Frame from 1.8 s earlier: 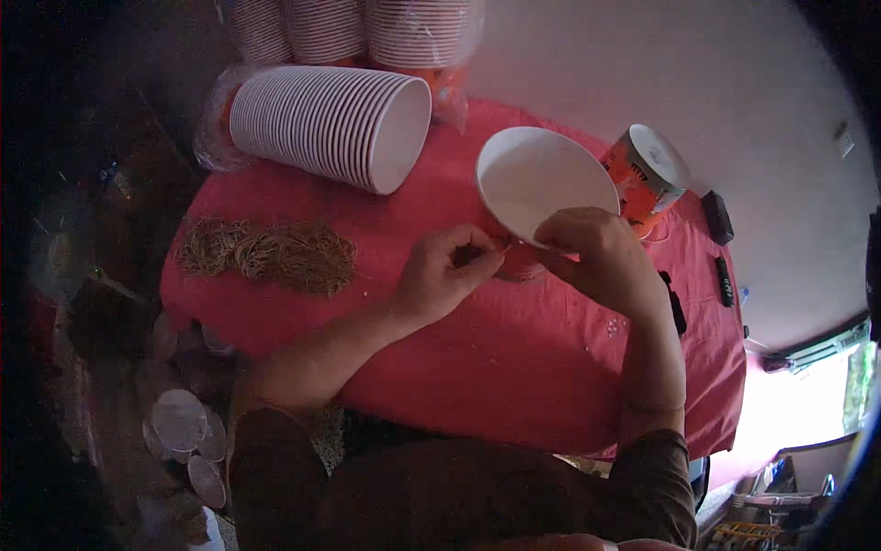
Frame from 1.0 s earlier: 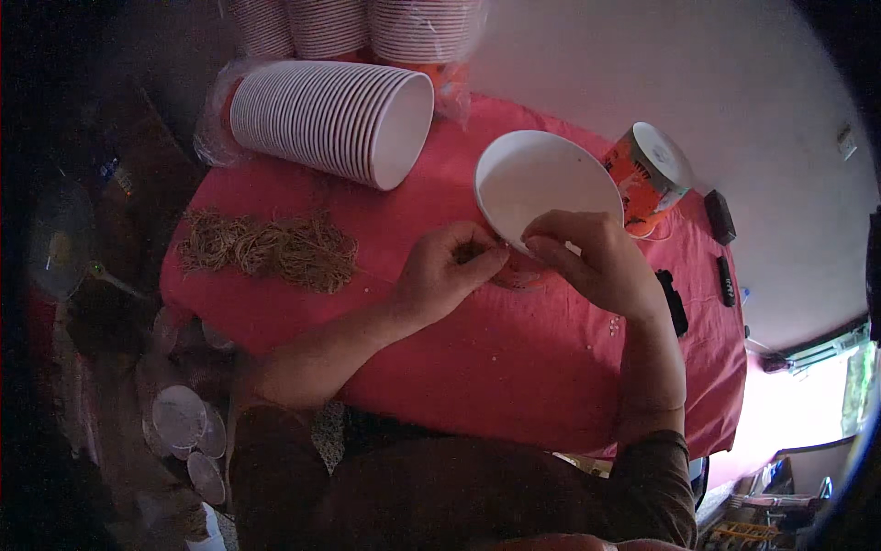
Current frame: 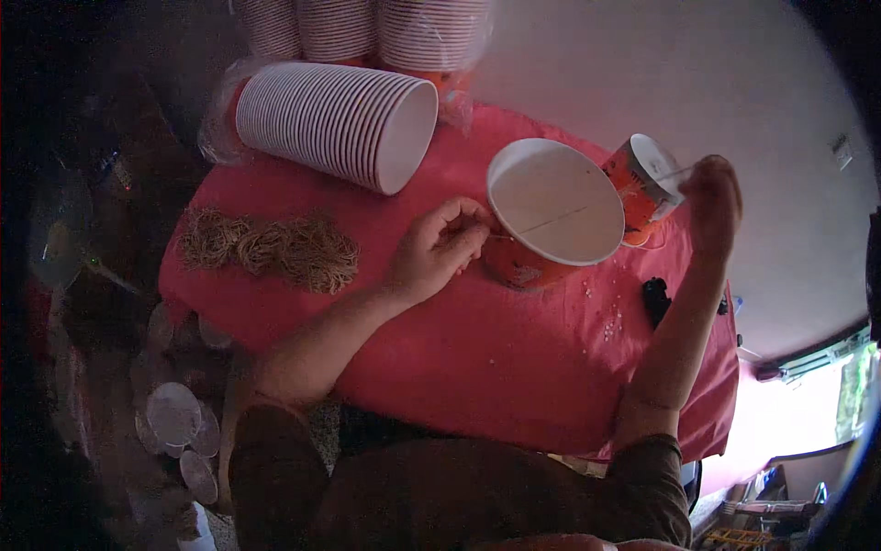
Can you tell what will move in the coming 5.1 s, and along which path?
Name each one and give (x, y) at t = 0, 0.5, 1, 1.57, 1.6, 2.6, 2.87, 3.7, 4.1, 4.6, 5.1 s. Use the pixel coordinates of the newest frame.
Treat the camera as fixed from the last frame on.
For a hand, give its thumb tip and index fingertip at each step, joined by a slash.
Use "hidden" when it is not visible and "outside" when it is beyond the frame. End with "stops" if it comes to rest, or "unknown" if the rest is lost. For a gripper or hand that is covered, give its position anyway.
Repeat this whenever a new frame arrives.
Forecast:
piece of jute twine: (557, 219) (572, 244) (552, 261) (547, 247) (548, 247) (527, 214) (522, 200) (509, 208) (528, 212) (515, 233) (509, 235)
left hand: (478, 232)/(483, 224) (480, 244)/(499, 244) (491, 257)/(503, 247) (502, 285)/(494, 278) (501, 286)/(495, 279) (508, 222)/(510, 218) (487, 199)/(495, 209) (477, 202)/(491, 210) (491, 222)/(494, 216) (497, 231)/(506, 228) (500, 236)/(499, 229)
right hand: (701, 168)/(698, 155) (746, 242)/(735, 250) (575, 266)/(576, 258) (575, 261)/(576, 256) (574, 261)/(576, 256) (550, 210)/(548, 207) (554, 202)/(552, 187) (535, 222)/(536, 210) (569, 214)/(572, 204) (530, 234)/(535, 220) (524, 233)/(528, 227)

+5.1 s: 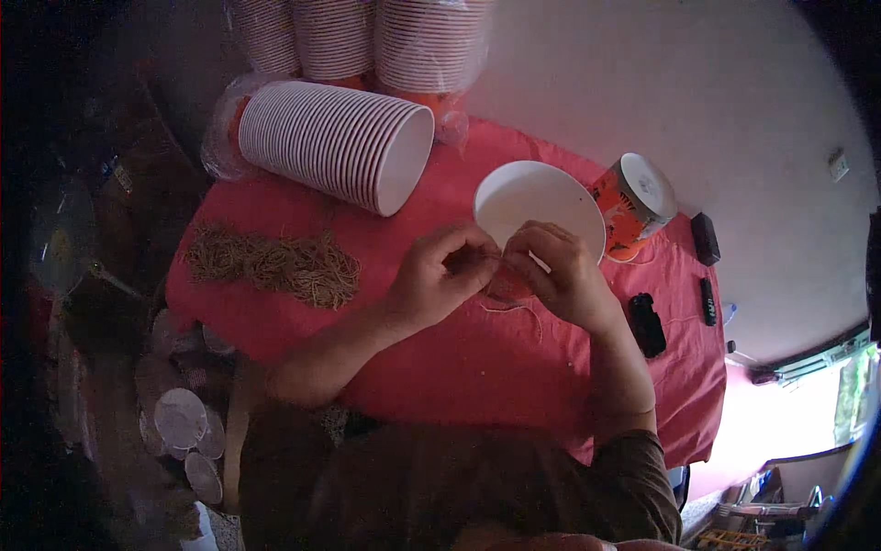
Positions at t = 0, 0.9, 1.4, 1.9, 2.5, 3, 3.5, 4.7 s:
piece of jute twine: (501, 262) (490, 280) (497, 278) (500, 272) (513, 267) (520, 266) (502, 271) (514, 277)
left hand: (493, 263)/(492, 256) (482, 248)/(485, 247) (469, 241)/(480, 243) (479, 243)/(489, 245) (489, 245)/(495, 239) (490, 249)/(500, 240) (488, 245)/(496, 241) (494, 253)/(494, 249)
right hand: (515, 260)/(519, 255) (492, 272)/(504, 261) (497, 267)/(502, 245) (514, 253)/(512, 244) (528, 244)/(524, 236) (528, 242)/(525, 233) (509, 255)/(512, 233) (515, 262)/(514, 252)

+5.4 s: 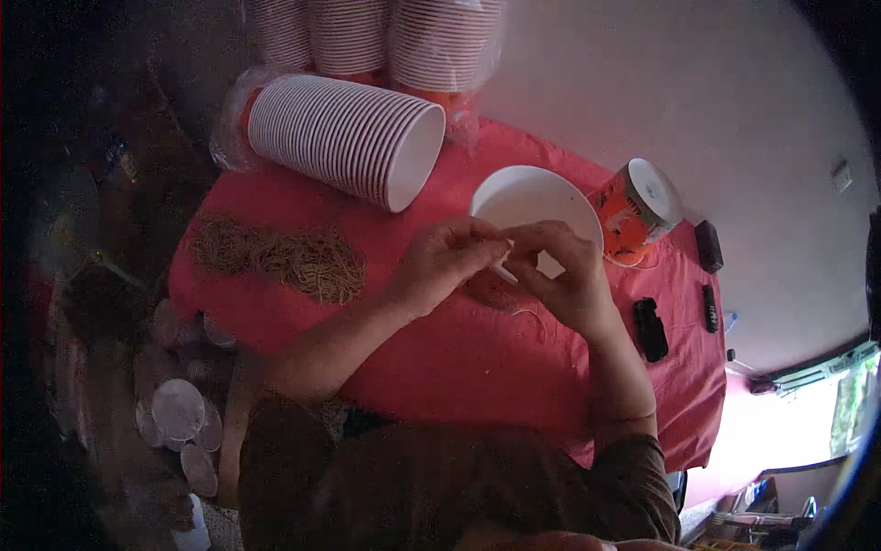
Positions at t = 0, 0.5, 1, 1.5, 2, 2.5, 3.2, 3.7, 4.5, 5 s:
orange paper bucket with white interior: (531, 231) (531, 231) (531, 231) (531, 231) (531, 209) stops
piece of jute twine: (512, 270) (509, 262) (515, 259) (540, 253) (526, 267) (504, 260) (490, 269) (490, 266) (475, 263) (467, 270)
left hand: (499, 244)/(504, 245) (497, 249)/(496, 249) (498, 251)/(493, 247) (496, 249)/(492, 237) (513, 277)/(521, 269) (493, 257)/(496, 267) (484, 220)/(483, 236) (490, 237)/(483, 249) (483, 226)/(482, 233) (487, 220)/(485, 222)
right hand: (518, 262)/(514, 241) (524, 261)/(522, 258) (532, 260)/(533, 258) (555, 249)/(555, 244) (543, 277)/(541, 266) (522, 276)/(520, 268) (509, 307)/(511, 302) (510, 301)/(512, 295) (481, 330)/(485, 325) (467, 332)/(474, 324)

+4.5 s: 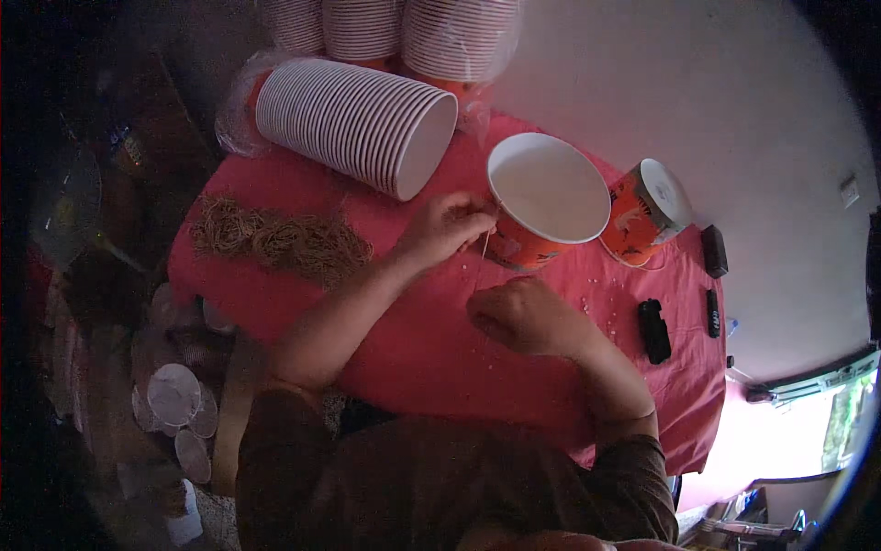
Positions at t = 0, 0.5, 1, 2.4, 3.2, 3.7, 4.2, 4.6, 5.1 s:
orange paper bucket with white interior: (544, 201) (546, 200) (549, 200) (539, 196) (543, 194) (543, 194) (543, 194) (543, 199) (572, 183)
piece of jute twine: (483, 255) (475, 262) (472, 262) (587, 168) (607, 194) (532, 245) (517, 195) (532, 190) (542, 190)
left hand: (492, 218)/(491, 225) (497, 212)/(495, 214) (505, 212)/(500, 215) (476, 145)/(475, 133) (545, 268)/(555, 286) (529, 259)/(528, 256) (528, 253)/(532, 238) (530, 246)/(533, 225) (512, 247)/(524, 232)
right hand: (486, 324)/(491, 318) (471, 325)/(479, 317) (461, 327)/(471, 317) (675, 212)/(669, 208) (650, 198)/(642, 190) (588, 227)/(591, 189) (562, 248)/(557, 236) (579, 226)/(579, 220) (570, 247)/(570, 240)

